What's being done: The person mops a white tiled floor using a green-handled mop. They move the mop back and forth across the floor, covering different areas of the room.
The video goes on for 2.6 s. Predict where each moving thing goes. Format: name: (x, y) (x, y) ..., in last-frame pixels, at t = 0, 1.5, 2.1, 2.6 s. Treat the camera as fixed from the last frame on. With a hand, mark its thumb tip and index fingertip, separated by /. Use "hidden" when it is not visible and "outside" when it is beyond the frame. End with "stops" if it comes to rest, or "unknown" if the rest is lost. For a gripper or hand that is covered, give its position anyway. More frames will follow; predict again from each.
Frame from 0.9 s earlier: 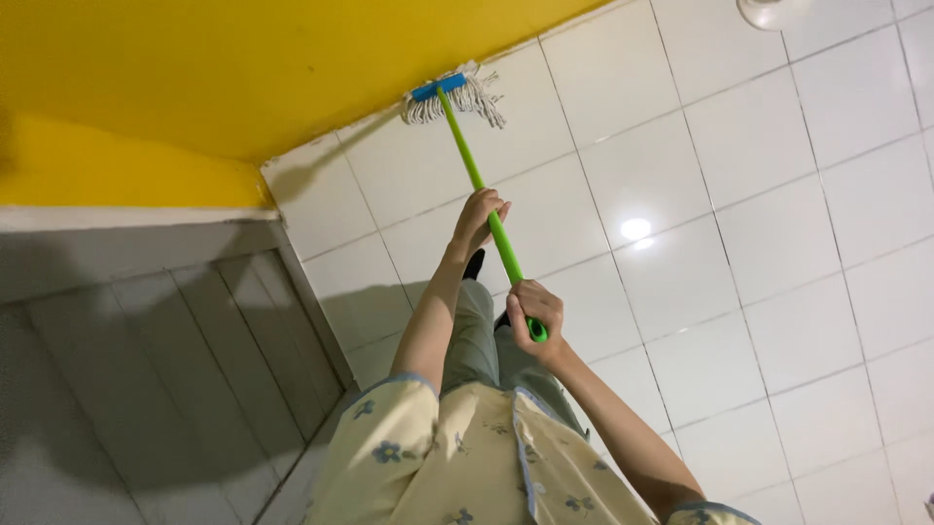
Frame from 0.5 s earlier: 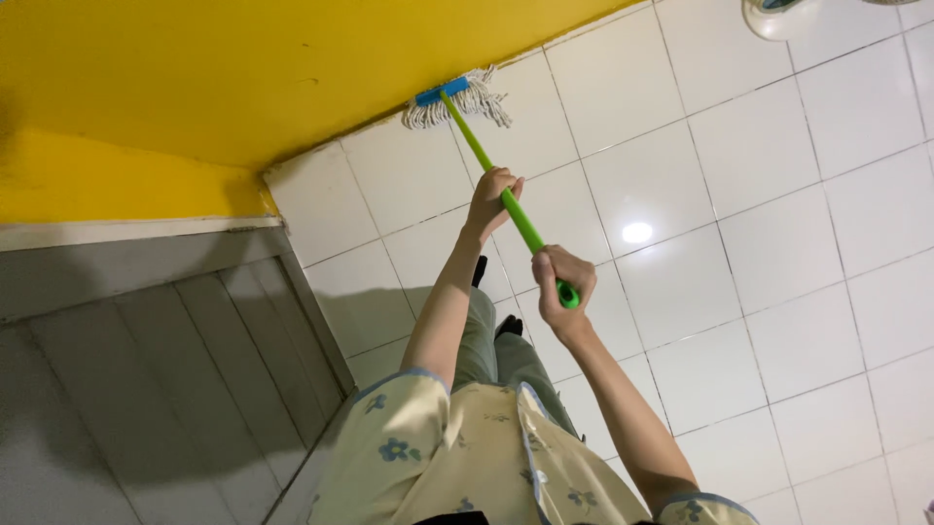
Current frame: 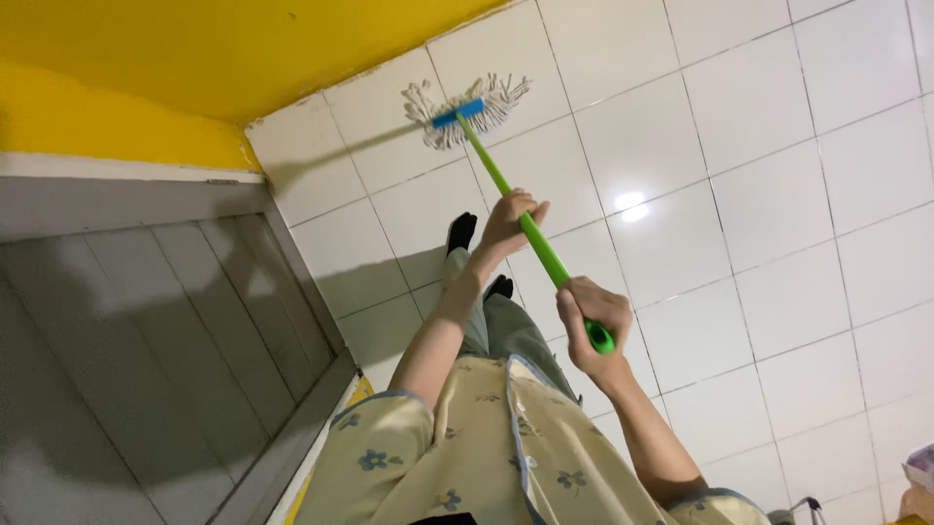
green-handled string mop: (518, 209) (497, 151) (536, 220) (527, 102)
left hand: (549, 205)/(529, 231) (520, 153)/(505, 176) (555, 211)/(538, 234) (546, 122)/(523, 142)
right hand: (560, 289)/(569, 338) (520, 232)/(529, 271) (572, 315)/(566, 347) (548, 190)/(545, 225)

